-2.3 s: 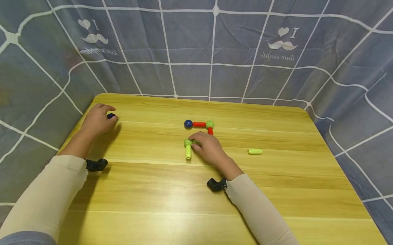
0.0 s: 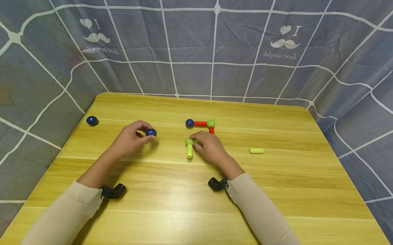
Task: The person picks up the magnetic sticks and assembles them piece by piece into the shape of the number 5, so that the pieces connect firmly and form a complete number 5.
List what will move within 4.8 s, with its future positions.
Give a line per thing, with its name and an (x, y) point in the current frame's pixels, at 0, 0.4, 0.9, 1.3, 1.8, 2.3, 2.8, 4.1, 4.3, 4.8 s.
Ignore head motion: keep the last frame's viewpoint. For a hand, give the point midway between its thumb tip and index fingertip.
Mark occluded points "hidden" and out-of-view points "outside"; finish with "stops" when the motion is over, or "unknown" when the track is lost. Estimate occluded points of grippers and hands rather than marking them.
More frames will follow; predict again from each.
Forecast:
dark blue magnetic ball: (151, 133) (168, 149) (180, 156) (186, 156) (189, 158) (190, 159) (189, 164) stops
left hand: (150, 134) (168, 151) (181, 159) (187, 159) (190, 161) (191, 162) (190, 164) stops

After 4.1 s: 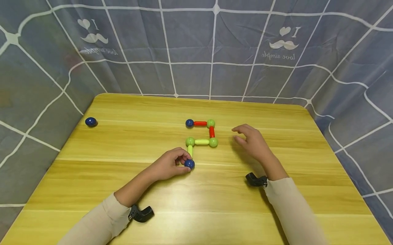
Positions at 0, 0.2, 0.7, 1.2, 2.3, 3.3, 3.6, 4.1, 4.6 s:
lime green magnetic stick: (256, 150) (256, 150) (256, 149) (250, 152) (214, 158) (203, 165) stops
right hand: (231, 134) (245, 139) (254, 149) (248, 153) (213, 160) (201, 166) (201, 167) (201, 167) (203, 162)

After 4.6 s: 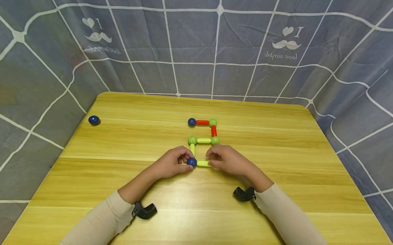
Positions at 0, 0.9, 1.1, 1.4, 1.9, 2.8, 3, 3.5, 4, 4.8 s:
right hand: (205, 161) (202, 149) (200, 146) (198, 143) (204, 151) (209, 166) (213, 159) (216, 138) (213, 141) (213, 141)

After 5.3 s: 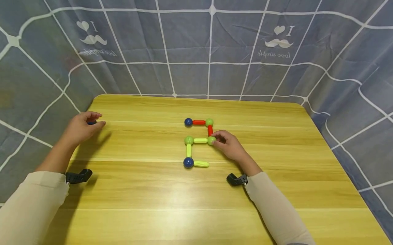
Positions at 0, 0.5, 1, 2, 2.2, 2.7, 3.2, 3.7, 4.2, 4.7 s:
dark blue magnetic ball: (91, 122) (91, 122) (92, 123) (120, 123) (130, 123) (160, 131) (186, 144) (204, 159) (213, 162) (216, 163)
left hand: (101, 119) (91, 118) (95, 122) (123, 122) (132, 122) (160, 132) (186, 147) (205, 162) (212, 165) (215, 165)

